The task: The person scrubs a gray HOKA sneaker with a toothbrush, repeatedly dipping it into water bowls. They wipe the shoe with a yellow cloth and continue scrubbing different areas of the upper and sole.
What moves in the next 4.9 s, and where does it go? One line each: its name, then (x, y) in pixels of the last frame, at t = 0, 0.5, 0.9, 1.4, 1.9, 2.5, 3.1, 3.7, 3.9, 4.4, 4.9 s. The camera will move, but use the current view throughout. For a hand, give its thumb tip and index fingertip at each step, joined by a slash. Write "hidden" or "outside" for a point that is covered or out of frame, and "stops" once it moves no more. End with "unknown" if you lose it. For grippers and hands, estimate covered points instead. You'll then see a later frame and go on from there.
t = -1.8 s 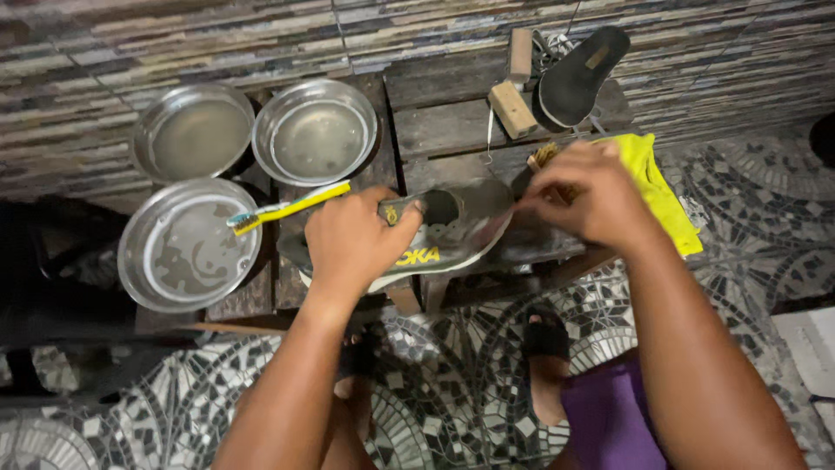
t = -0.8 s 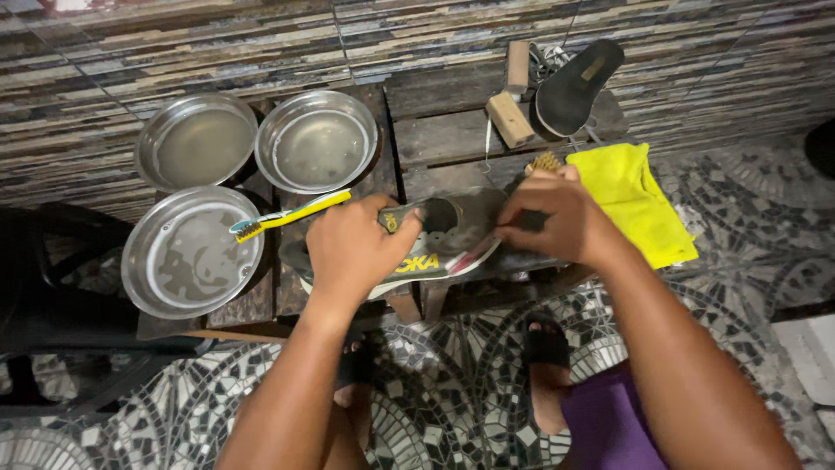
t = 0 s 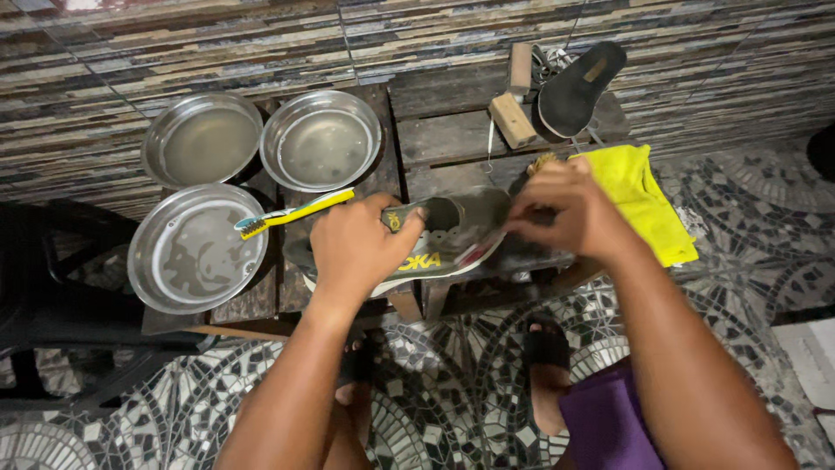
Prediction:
red toothbrush: (496, 236) (516, 213) (513, 215) (504, 220) (490, 246) (497, 220) (499, 222) (492, 242) (504, 214) (492, 245) (506, 209)
right hand: (507, 228)/(514, 220) (527, 208)/(535, 196) (526, 210)/(533, 199) (513, 217)/(520, 208) (498, 236)/(505, 227) (504, 217)/(512, 207) (510, 215)/(512, 206) (503, 233)/(507, 227) (523, 208)/(526, 201) (502, 235)/(507, 226) (521, 200)/(525, 195)

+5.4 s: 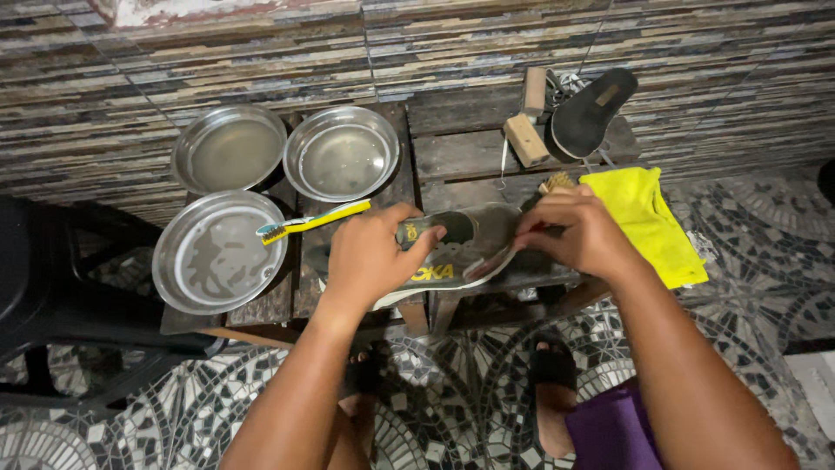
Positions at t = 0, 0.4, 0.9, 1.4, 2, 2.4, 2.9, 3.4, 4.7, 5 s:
red toothbrush: (508, 249) (504, 254) (496, 253) (497, 248) (522, 228) (516, 230) (521, 229) (517, 234) (518, 231) (493, 249)
right hand: (515, 242)/(519, 237) (511, 246)/(517, 239) (503, 244)/(509, 234) (507, 239)/(515, 232) (533, 221)/(540, 214) (526, 223)/(534, 216) (532, 222)/(537, 214) (530, 226)/(533, 219) (531, 224)/(536, 214) (504, 239)/(508, 232)

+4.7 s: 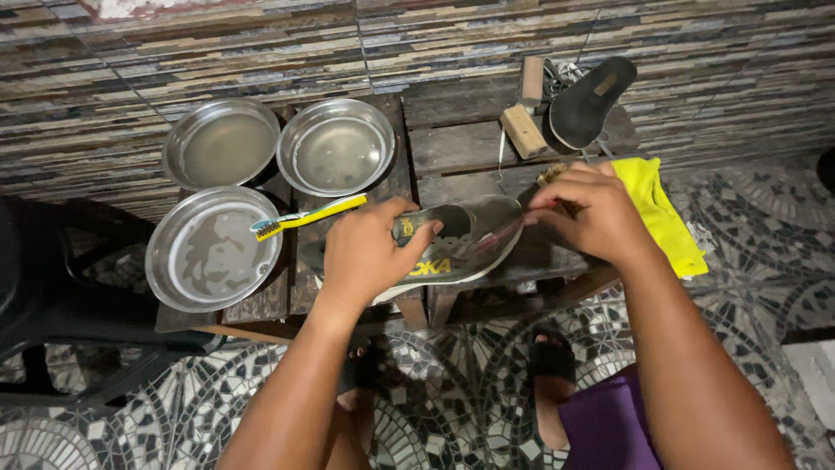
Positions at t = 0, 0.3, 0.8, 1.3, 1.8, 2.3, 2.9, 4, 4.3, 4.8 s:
red toothbrush: (515, 225) (490, 244) (500, 235) (508, 227) (495, 233) (504, 245) (530, 220) (517, 213) (519, 214) (491, 239)
right hand: (529, 218)/(534, 208) (502, 233)/(506, 226) (511, 227)/(517, 221) (516, 222)/(522, 211) (503, 227)/(512, 221) (516, 236)/(520, 228) (550, 212)/(550, 206) (532, 203)/(537, 202) (529, 206)/(536, 199) (496, 227)/(505, 222)

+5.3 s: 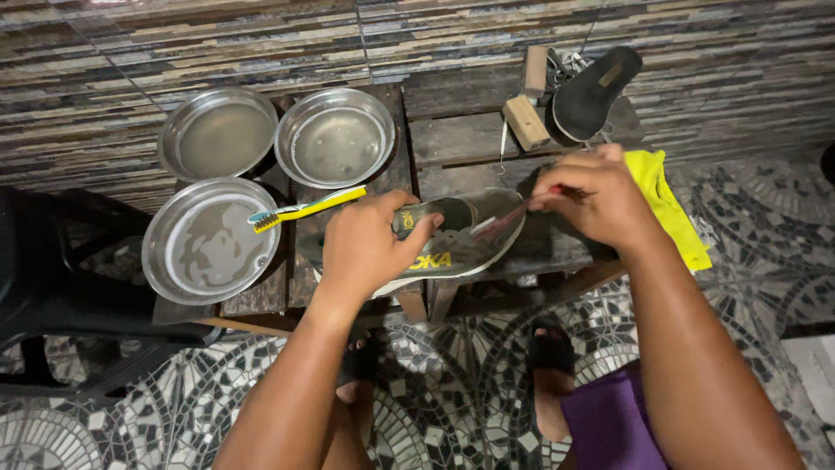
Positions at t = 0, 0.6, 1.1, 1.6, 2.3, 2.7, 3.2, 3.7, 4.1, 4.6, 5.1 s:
red toothbrush: (521, 209) (488, 231) (510, 225) (516, 221) (513, 231) (515, 229) (514, 223) (501, 237) (496, 245) (502, 244) (509, 228)
right hand: (532, 205)/(536, 198) (495, 222)/(502, 215) (518, 223)/(526, 214) (526, 219)/(532, 209) (529, 223)/(529, 223) (532, 222)/(531, 221) (524, 218)/(525, 212) (510, 227)/(512, 228) (506, 236)/(510, 236) (511, 236)/(515, 233) (521, 223)/(521, 218)

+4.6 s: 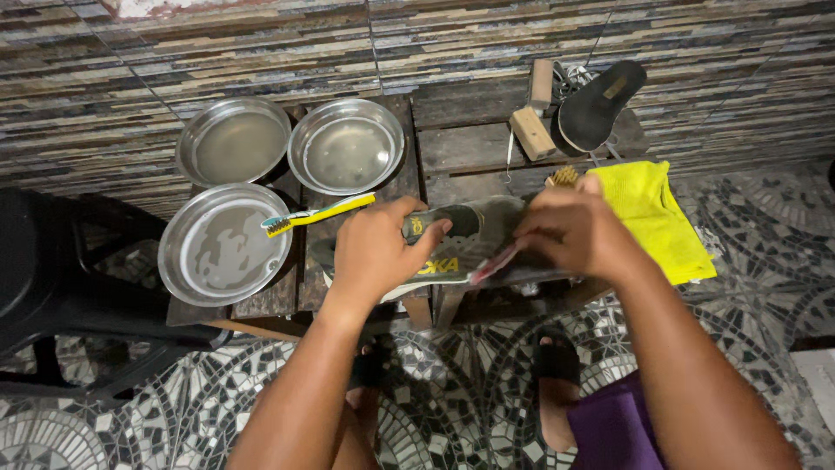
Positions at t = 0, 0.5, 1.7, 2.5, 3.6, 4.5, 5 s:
red toothbrush: (509, 251) (516, 235) (514, 240) (516, 244) (509, 244) (495, 255) (500, 254)

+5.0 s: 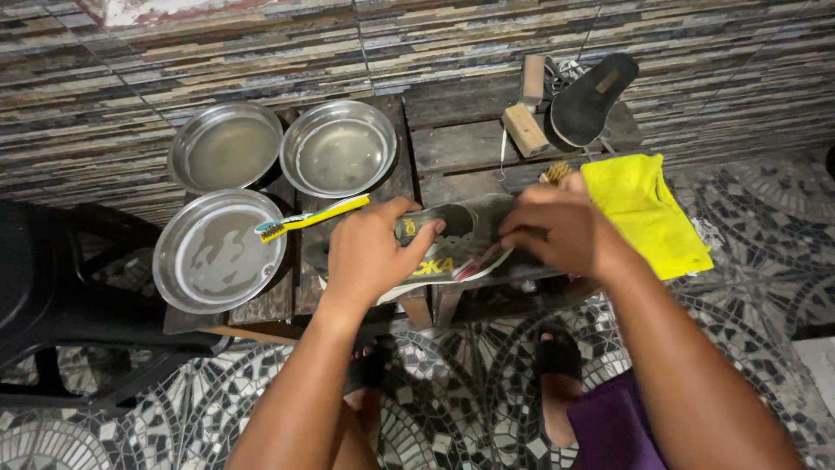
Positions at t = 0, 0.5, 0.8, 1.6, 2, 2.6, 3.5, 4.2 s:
red toothbrush: (494, 252) (506, 240) (487, 250) (484, 255) (490, 251) (509, 233) (515, 230) (508, 240)
right hand: (503, 242)/(507, 237) (518, 232)/(520, 227) (495, 242)/(498, 236) (491, 247)/(499, 238) (496, 243)/(502, 237) (522, 228)/(523, 222) (529, 228)/(530, 220) (524, 233)/(522, 227)

